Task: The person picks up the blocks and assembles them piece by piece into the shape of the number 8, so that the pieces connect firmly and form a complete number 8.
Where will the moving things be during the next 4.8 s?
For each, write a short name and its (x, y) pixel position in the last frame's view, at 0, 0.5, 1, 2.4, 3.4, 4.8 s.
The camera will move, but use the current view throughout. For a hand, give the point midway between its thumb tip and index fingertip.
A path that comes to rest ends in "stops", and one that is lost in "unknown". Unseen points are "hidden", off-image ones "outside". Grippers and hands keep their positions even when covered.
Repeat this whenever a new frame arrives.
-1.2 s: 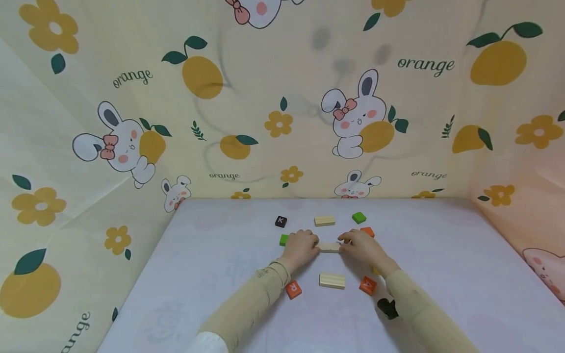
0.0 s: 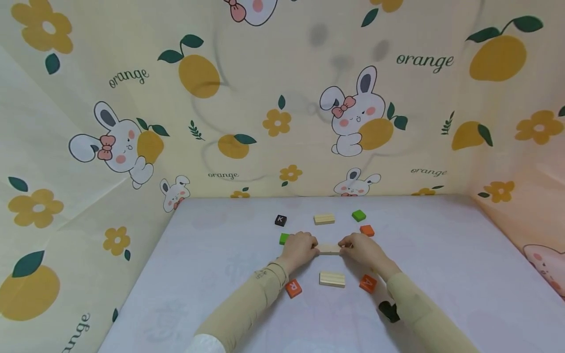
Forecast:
yellow square block: (378, 267) (378, 267) (378, 267) (375, 263) (353, 255) (349, 253)
right hand: (344, 249) (349, 249) (376, 255) (382, 265) (360, 258) (357, 256)

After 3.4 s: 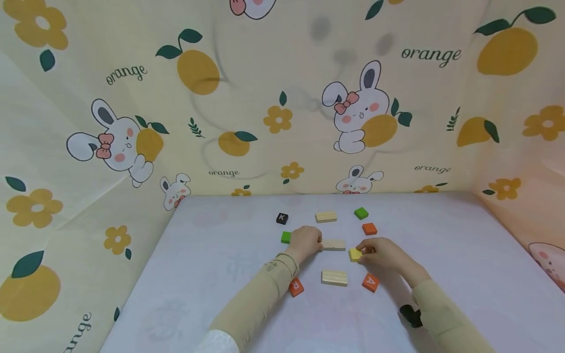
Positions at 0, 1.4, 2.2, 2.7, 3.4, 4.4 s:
right hand: (362, 256) (360, 255) (367, 238) (376, 230) (376, 228) (367, 233)

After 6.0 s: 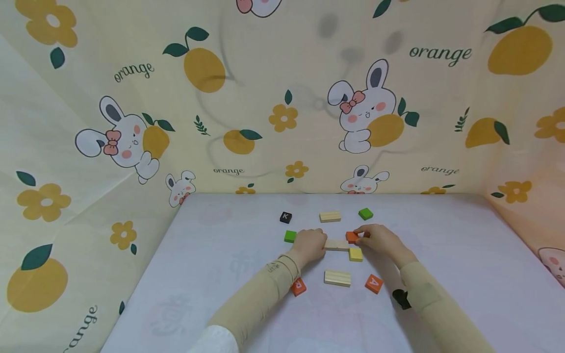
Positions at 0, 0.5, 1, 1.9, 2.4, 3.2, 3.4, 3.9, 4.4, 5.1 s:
green square block: (290, 236) (290, 236) (290, 236) (291, 237) (295, 237) (311, 237) stops
left hand: (328, 245) (325, 242) (304, 237) (293, 235) (297, 236) (314, 236) (316, 235) (317, 235) (316, 236) (305, 244)

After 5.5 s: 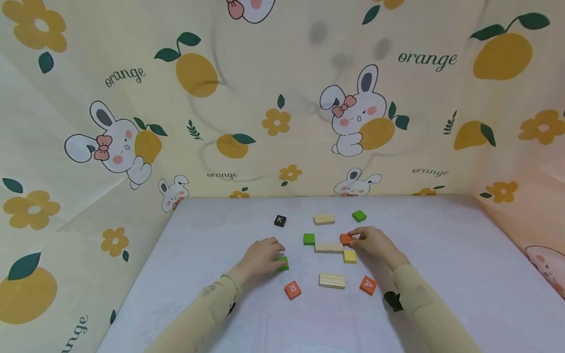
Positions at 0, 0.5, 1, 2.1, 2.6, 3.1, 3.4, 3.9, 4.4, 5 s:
green square block: (282, 263) (282, 263) (283, 263) (306, 258) (310, 257) stops
left hand: (291, 258) (286, 261) (286, 264) (309, 257) (313, 257) stops

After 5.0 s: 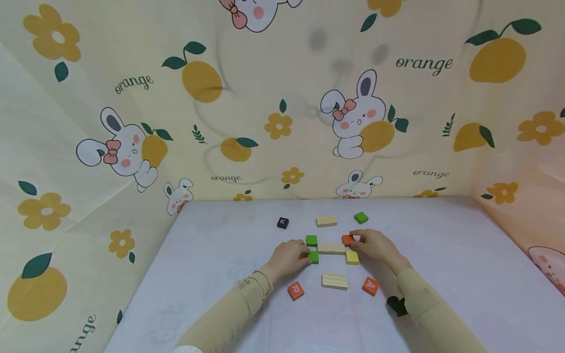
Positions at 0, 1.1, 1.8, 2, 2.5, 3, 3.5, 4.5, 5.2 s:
orange letter A block: (371, 286) (371, 286) (371, 286) (371, 286) (368, 283) (360, 278) (353, 273) (349, 270) (349, 270)
right hand: (355, 241) (375, 269) (380, 288) (379, 288) (374, 286) (366, 280) (361, 278) stops

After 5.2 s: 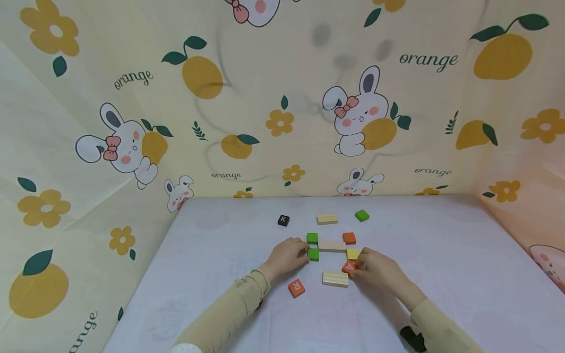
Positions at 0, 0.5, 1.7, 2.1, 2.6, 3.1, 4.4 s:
orange letter R block: (297, 288) (297, 288) (296, 287) (299, 283) (309, 273) (315, 269) (317, 266)
left hand: (315, 254) (313, 254) (297, 290) (300, 286) (310, 276) (316, 273) (319, 271)

